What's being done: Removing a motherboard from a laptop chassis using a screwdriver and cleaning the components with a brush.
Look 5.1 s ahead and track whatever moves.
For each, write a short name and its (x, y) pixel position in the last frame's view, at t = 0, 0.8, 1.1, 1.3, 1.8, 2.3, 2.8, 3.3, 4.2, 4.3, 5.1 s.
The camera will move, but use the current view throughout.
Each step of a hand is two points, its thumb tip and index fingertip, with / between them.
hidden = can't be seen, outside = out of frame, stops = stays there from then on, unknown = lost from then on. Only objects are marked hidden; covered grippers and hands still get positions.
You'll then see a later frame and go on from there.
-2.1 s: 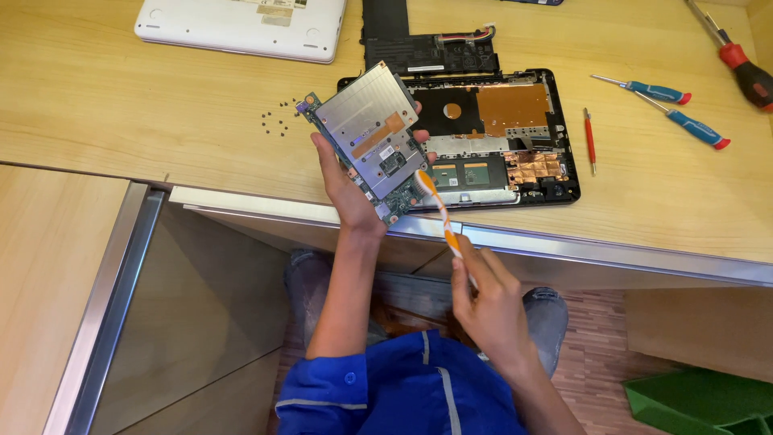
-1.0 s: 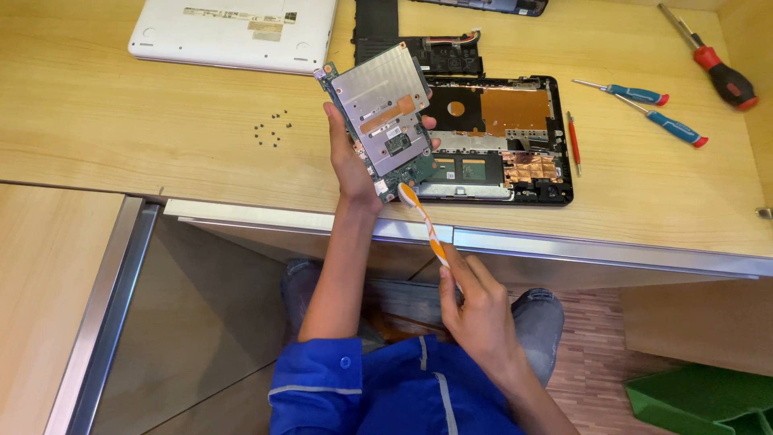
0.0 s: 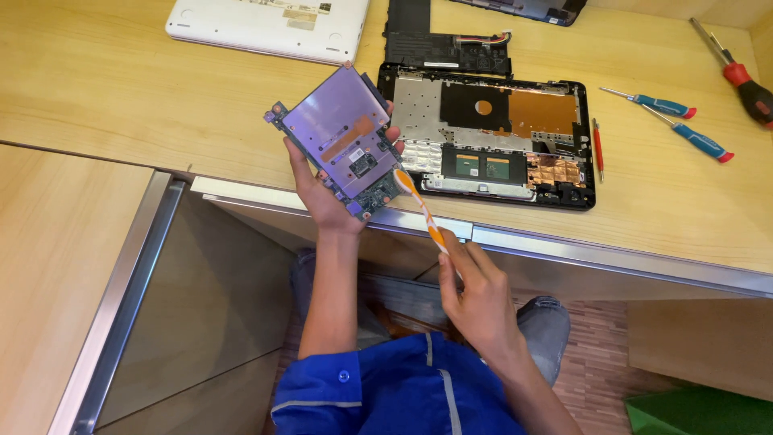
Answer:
laptop motherboard with metal shield: (341, 139) (349, 139) (349, 138) (359, 141) (359, 143) (367, 147) (366, 146) (364, 146) (368, 146) stops
orange and white toothbrush: (431, 225) (437, 217) (389, 237) (419, 195) (421, 189) (430, 198) (427, 200) (420, 212) (425, 210) (422, 217) (413, 184)
left hand: (286, 136)/(349, 94) (300, 135)/(358, 102) (292, 136)/(382, 108) (306, 135)/(365, 107) (302, 136)/(360, 107) (310, 137)/(369, 108) (311, 136)/(370, 105) (310, 136)/(373, 105) (314, 133)/(393, 110) (313, 131)/(390, 108) (318, 130)/(386, 116)
right hand: (444, 257)/(438, 234) (445, 251)/(441, 227) (411, 268)/(405, 239) (430, 233)/(423, 208) (435, 225)/(429, 202) (440, 232)/(434, 208) (437, 236)/(435, 211) (432, 244)/(428, 223) (435, 248)/(433, 219) (435, 251)/(429, 222) (423, 219)/(419, 197)

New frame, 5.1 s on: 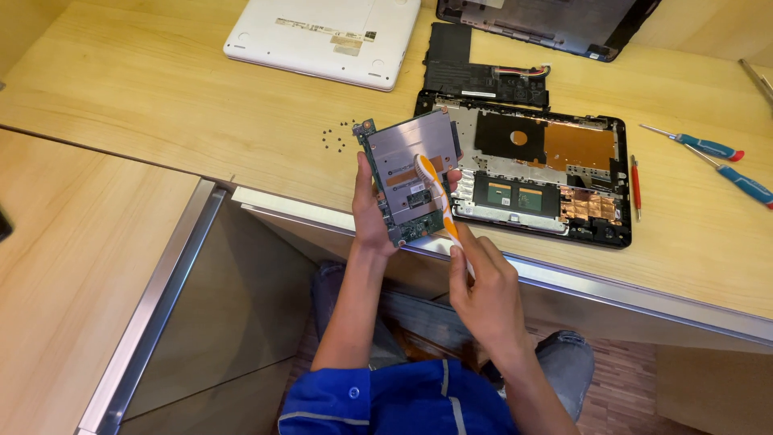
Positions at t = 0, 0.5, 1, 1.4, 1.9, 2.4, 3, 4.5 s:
laptop motherboard with metal shield: (409, 178) (410, 179) (403, 173) (404, 173) (421, 180) (406, 173) (407, 172) (476, 135)
orange and white toothbrush: (447, 214) (427, 208) (428, 219) (418, 223) (442, 196) (417, 235) (460, 278) outside
left hand: (359, 157)/(426, 147) (364, 156)/(418, 142) (356, 156)/(430, 146) (360, 152)/(419, 143) (376, 148)/(439, 149) (363, 151)/(430, 147) (358, 159)/(434, 144) (432, 107)/(506, 103)
right hand: (455, 249)/(452, 227) (442, 251)/(438, 227) (438, 259)/(435, 232) (425, 254)/(416, 229) (439, 230)/(431, 201) (430, 269)/(423, 243) (455, 311)/(450, 285) (727, 240)/(734, 221)

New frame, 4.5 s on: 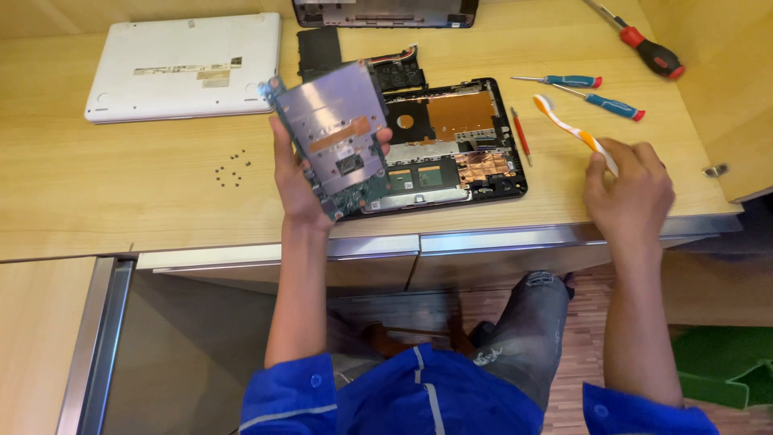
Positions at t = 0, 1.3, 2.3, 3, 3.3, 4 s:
laptop motherboard with metal shield: (335, 137) (386, 52) (365, 39) (401, 22) (402, 23) (386, 17)
orange and white toothbrush: (586, 138) (569, 99) stops
thin red precision screwdriver: (521, 135) (521, 94) (399, 60) (406, 72) (408, 74) (404, 63)
left hand: (274, 125)/(356, 97) (321, 2)/(413, 14) outside/(385, 14) (381, 27)/(394, 53) (392, 33)/(416, 28) (368, 15)/(381, 51)
right hand: (601, 160)/(601, 141) (529, 104)/(525, 96) (406, 65)/(396, 61) (418, 72)/(406, 96) (417, 72)/(409, 96) (403, 69)/(398, 58)

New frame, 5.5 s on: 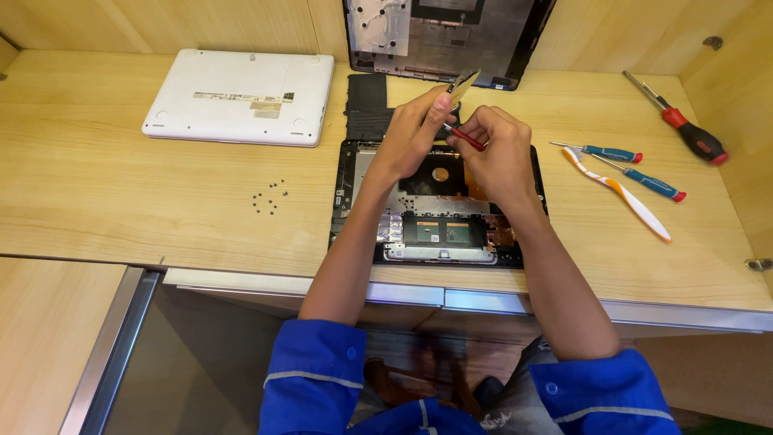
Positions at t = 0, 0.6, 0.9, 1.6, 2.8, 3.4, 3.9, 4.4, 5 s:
laptop motherboard with metal shield: (458, 92) (458, 92) (460, 93) (466, 97) (427, 100) (429, 102) (421, 97) (424, 97) (434, 100)
thin red precision screwdriver: (466, 138) (456, 136) (459, 136) (469, 142) hidden hidden (464, 111) (457, 132) (454, 131)
left hand: (443, 99)/(466, 92) (443, 98)/(467, 92) (447, 102)/(468, 91) (459, 107)/(470, 102) (394, 72)/(448, 81) (398, 78)/(448, 88) (391, 73)/(408, 64) (397, 71)/(448, 90) (418, 78)/(434, 111)
right hand: (453, 139)/(459, 132) (459, 136)/(450, 137) (455, 138)/(455, 134) (458, 139)/(468, 137) (579, 321)/(550, 349) (523, 325)/(474, 295) (458, 117)/(446, 96) (454, 132)/(451, 131) (456, 131)/(450, 132)

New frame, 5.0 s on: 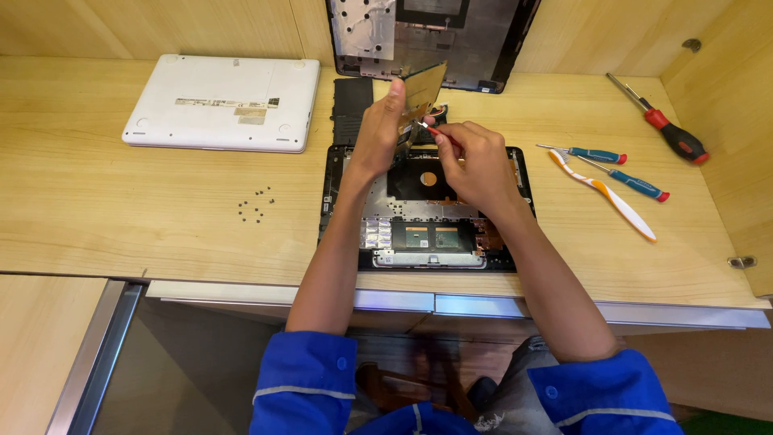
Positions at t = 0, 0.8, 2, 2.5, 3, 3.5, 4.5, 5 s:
laptop motherboard with metal shield: (418, 105) (432, 88) (444, 96) (444, 97) (445, 97) (445, 97) (438, 97) (415, 93)
thin red precision screwdriver: (440, 135) (443, 139) (452, 146) (443, 143) (456, 149) (445, 142) (455, 143) (462, 137)
left hand: (401, 84)/(418, 116) (417, 95)/(440, 86) (430, 106)/(450, 102) (430, 103)/(446, 109) (430, 100)/(438, 131) (426, 100)/(439, 132) (423, 97)/(434, 129) (399, 83)/(419, 98)
right hand: (441, 135)/(435, 137) (436, 140)/(434, 138) (441, 142)/(440, 140) (449, 141)/(441, 147) (443, 143)/(448, 140) (453, 139)/(447, 158) (443, 140)/(443, 137) (452, 133)/(451, 135)

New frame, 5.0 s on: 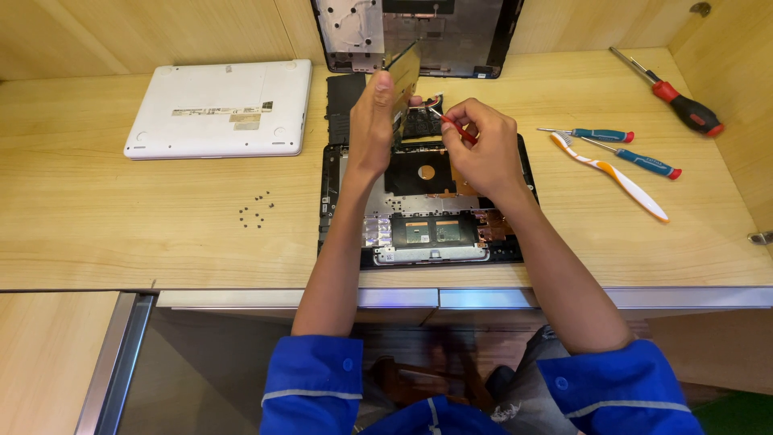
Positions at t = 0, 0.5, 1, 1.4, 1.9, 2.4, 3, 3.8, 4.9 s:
laptop motherboard with metal shield: (403, 87) (395, 95) (393, 91) (396, 91) (400, 93) (396, 98) (398, 97) (409, 108) (419, 90)
thin red precision screwdriver: (458, 128) (486, 118) (503, 119) (536, 90) (545, 90) (556, 70) (561, 75) (428, 133) (430, 142)
teal screwdriver with red cap: (594, 134) (594, 134) (594, 134) (594, 134) (594, 134) (528, 124) (541, 148) stops
teal screwdriver with red cap: (638, 160) (638, 160) (638, 160) (638, 160) (638, 160) (631, 174) (628, 183) stops
left hand: (384, 79)/(410, 91) (373, 78)/(402, 78) (371, 81)/(396, 91) (373, 78)/(400, 87) (380, 79)/(405, 91) (369, 79)/(396, 72) (375, 80)/(405, 85) (373, 79)/(429, 85) (404, 93)/(423, 98)
right hand: (447, 125)/(446, 126) (468, 102)/(468, 94) (481, 99)/(478, 107) (513, 100)/(513, 105) (520, 96)/(526, 99) (554, 84)/(538, 62) (558, 80)/(540, 68) (433, 137)/(425, 129) (433, 145)/(423, 147)

